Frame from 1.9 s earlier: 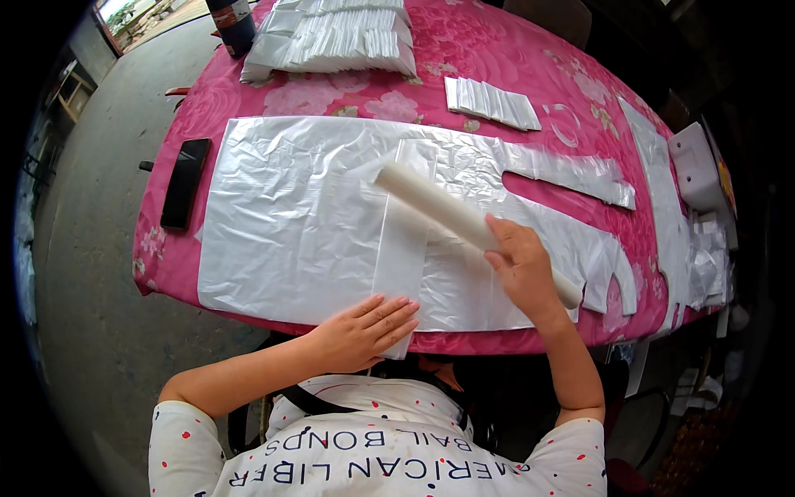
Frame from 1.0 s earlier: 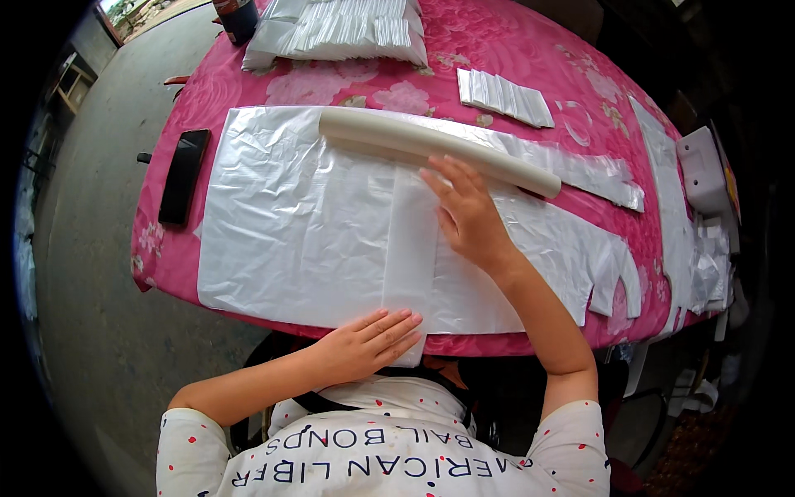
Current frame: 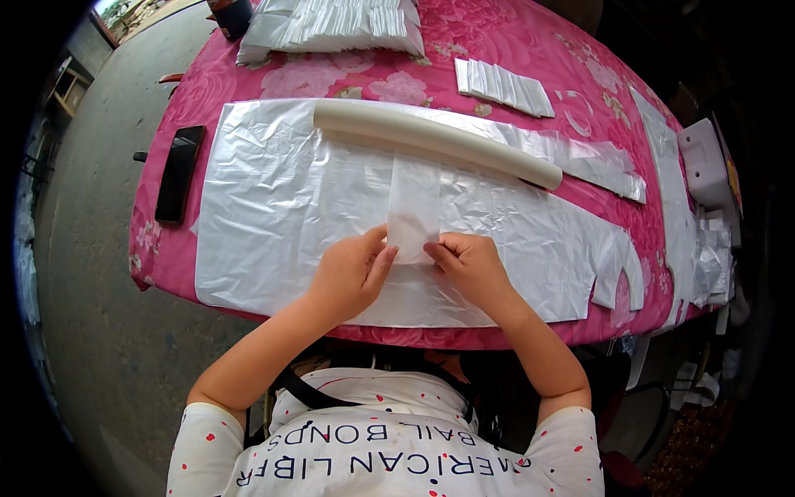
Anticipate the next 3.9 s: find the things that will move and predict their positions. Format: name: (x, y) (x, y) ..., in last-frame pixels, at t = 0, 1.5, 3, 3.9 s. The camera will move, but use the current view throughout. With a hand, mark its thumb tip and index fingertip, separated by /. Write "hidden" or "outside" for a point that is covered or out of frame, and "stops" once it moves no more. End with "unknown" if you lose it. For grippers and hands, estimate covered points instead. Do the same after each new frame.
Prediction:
white plastic apron: (414, 211) (414, 264) (421, 240) (343, 280)
left hand: (385, 260)/(390, 230) (382, 300)/(405, 278) (446, 286)/(428, 207) (317, 350)/(330, 349)
right hand: (428, 251)/(427, 254) (433, 289)/(418, 278) (432, 243)/(440, 259) (306, 323)/(312, 261)

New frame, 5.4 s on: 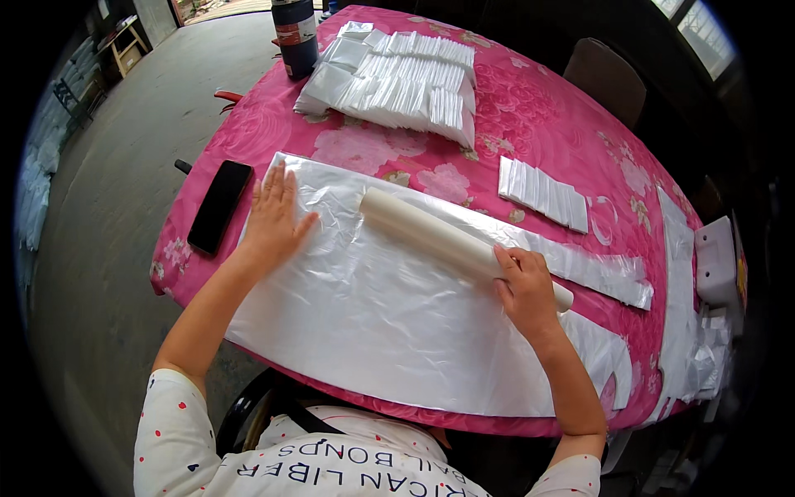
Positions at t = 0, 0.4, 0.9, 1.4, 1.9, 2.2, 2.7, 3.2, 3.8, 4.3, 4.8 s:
white plastic pipe: (470, 250) (468, 314) (485, 349) (487, 350) (487, 351) (491, 354) (499, 359) (496, 353) (495, 356) stops
white plastic apron: (397, 304) (397, 304) (397, 304) (397, 304) (504, 325) (511, 329) (517, 337) (412, 293) (404, 287) (423, 299) (424, 294)
left hand: (312, 215)/(289, 170) (362, 316)/(368, 260) (473, 395)/(495, 347) (474, 397)/(495, 355) (479, 399)/(499, 358) unknown
right hand: (496, 282)/(498, 248) (464, 356)/(481, 315) (561, 351)/(578, 329) (556, 349)/(572, 323) (615, 357)/(622, 347) (618, 362)/(621, 363) (560, 347)/(562, 337) (452, 431)/(493, 407) (454, 435)/(470, 430) (457, 441)/(468, 435) (522, 278)/(509, 296)

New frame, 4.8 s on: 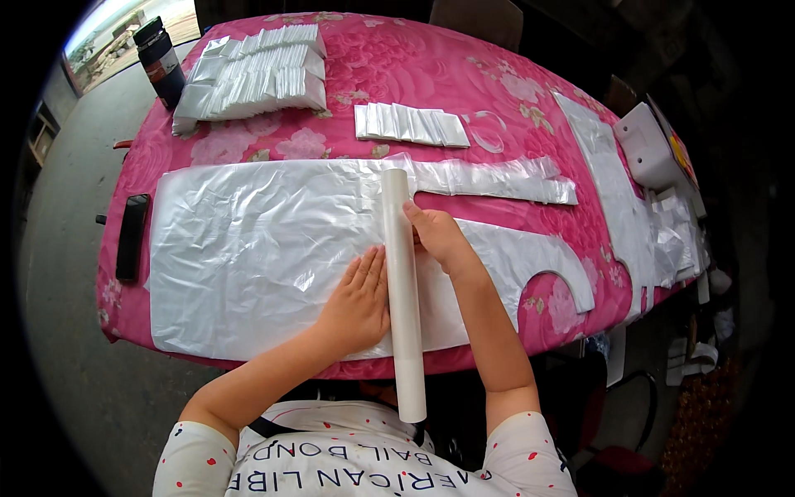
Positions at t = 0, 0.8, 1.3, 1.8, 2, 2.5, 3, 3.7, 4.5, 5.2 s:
white plastic pipe: (402, 293) (406, 294) (406, 294) (406, 294) (403, 292) (276, 287) (254, 288) (314, 283) (176, 291) (179, 281)
white plastic apron: (317, 255) (335, 250) (311, 242) (317, 243) (310, 244) (258, 257) (242, 262) (272, 259) (197, 265) (204, 244)
left hand: (388, 302)/(385, 258) (387, 305)/(385, 260) (399, 301)/(399, 260) (361, 170)/(384, 186) (356, 172)/(380, 189) (218, 252)/(202, 219) (189, 285)/(190, 257) (237, 198)/(224, 165) (149, 365)/(149, 337) (218, 392)/(224, 368)
right hand: (405, 206)/(403, 231) (565, 123)/(548, 105) (208, 327)/(193, 277) (412, 288)/(414, 250) (416, 307)/(411, 266) (259, 387)/(223, 338) (282, 339)/(262, 293) (341, 340)/(331, 289) (191, 316)/(173, 283) (156, 245)/(178, 226)

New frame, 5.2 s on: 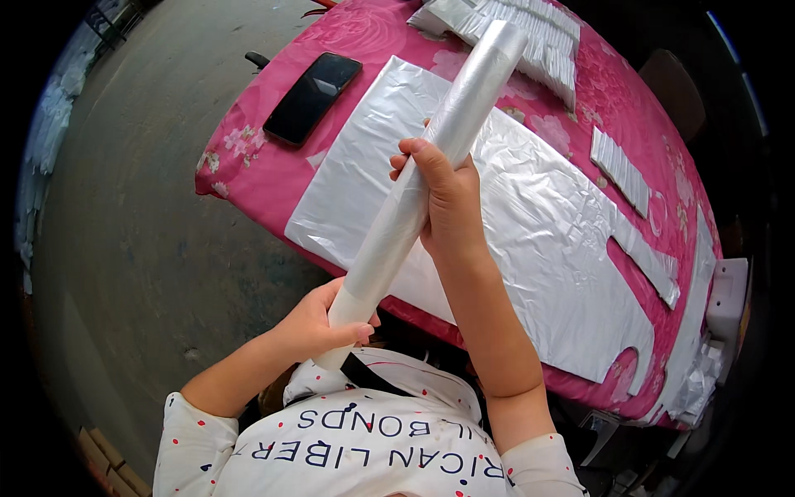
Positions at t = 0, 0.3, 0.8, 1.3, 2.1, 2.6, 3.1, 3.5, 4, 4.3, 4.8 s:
white plastic pipe: (416, 193) (476, 235) (476, 248) (440, 293) (423, 324) (499, 336) (530, 274) (530, 274) (619, 265) (537, 298) (573, 200)
white plastic apron: (432, 162) (489, 205) (488, 220) (466, 274) (525, 263) (524, 247) (528, 236) (515, 241) (515, 253) (513, 253) (505, 264)
left hand: (371, 329)/(375, 299) (387, 371)/(415, 352) (415, 300)/(423, 303) (387, 347)/(388, 345) (366, 366)/(364, 356) (422, 340)/(431, 301) (450, 339)/(486, 291) (458, 365)/(490, 315) (454, 366)/(501, 335) (453, 345)/(492, 338) (454, 355)/(491, 349)
right hand: (419, 138)/(421, 126) (503, 192)/(472, 154) (463, 234)/(464, 210) (564, 224)/(553, 216) (607, 232)/(602, 233) (611, 224)/(605, 224) (581, 193)/(577, 194) (544, 252)/(558, 217) (602, 272)/(623, 247) (530, 318)/(539, 286) (561, 208)/(568, 177)

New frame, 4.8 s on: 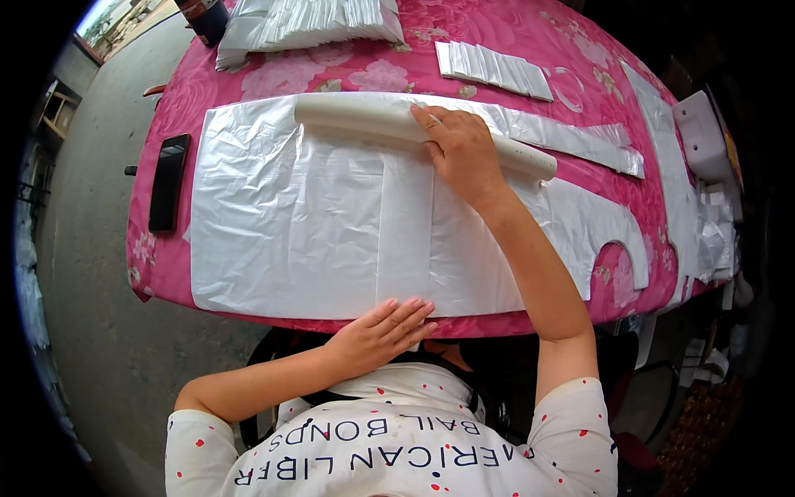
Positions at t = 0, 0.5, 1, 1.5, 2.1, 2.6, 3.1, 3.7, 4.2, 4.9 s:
white plastic apron: (405, 230) (403, 248) (408, 228) (406, 204) (407, 202) (406, 203) (401, 252) (395, 228) (397, 220) (398, 226)
left hand: (400, 341)/(432, 321) (386, 342)/(414, 321) (390, 279)/(396, 234) (416, 284)/(404, 222) (387, 242)/(401, 209) (386, 257)/(394, 242) (391, 322)/(397, 292) (376, 242)/(362, 195) (404, 256)/(413, 214) (434, 274)/(395, 198)
right hand: (429, 144)/(413, 110) (429, 290)/(399, 273) (425, 257)/(421, 242) (419, 240)/(427, 229) (441, 226)/(414, 202) (445, 222)/(415, 200) (424, 277)/(405, 267) (415, 234)/(422, 241) (414, 223)/(425, 243) (414, 225)/(422, 242)

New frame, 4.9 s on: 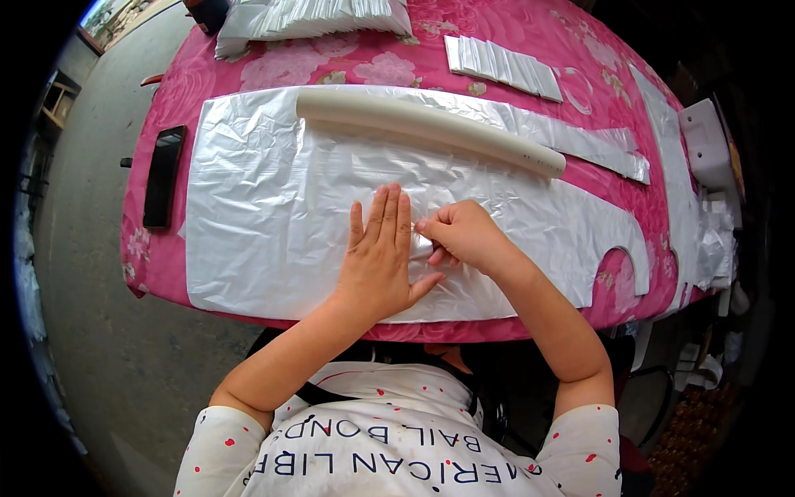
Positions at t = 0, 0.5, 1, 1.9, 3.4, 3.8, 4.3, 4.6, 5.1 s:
white plastic pipe: (435, 125) (435, 125) (435, 125) (435, 125) (496, 244) stops
white plastic apron: (402, 226) (401, 229) (388, 203) (525, 78) hidden hidden hidden hidden hidden
white plastic apron: (342, 205) (342, 205) (342, 205) (342, 205) (483, 216) (505, 221) (460, 208) (454, 209) (432, 203)
white plastic apron: hidden hidden hidden hidden hidden hidden hidden (564, 250) (546, 233)
left hand: (438, 276)/(400, 197) (431, 264)/(399, 191) (326, 349)/(337, 340) (341, 341)/(340, 319) (492, 307)/(510, 248) (497, 304)/(517, 243) (499, 262)/(494, 243) (495, 263)/(492, 245) (444, 235)/(448, 228)
right hand: (419, 225)/(427, 242) (445, 256)/(460, 235) (348, 240)/(360, 179) (535, 92)/(532, 90) (624, 245)/(627, 236) (609, 242)/(616, 244) (512, 300)/(532, 281) (543, 281)/(547, 266) (628, 235)/(630, 225)

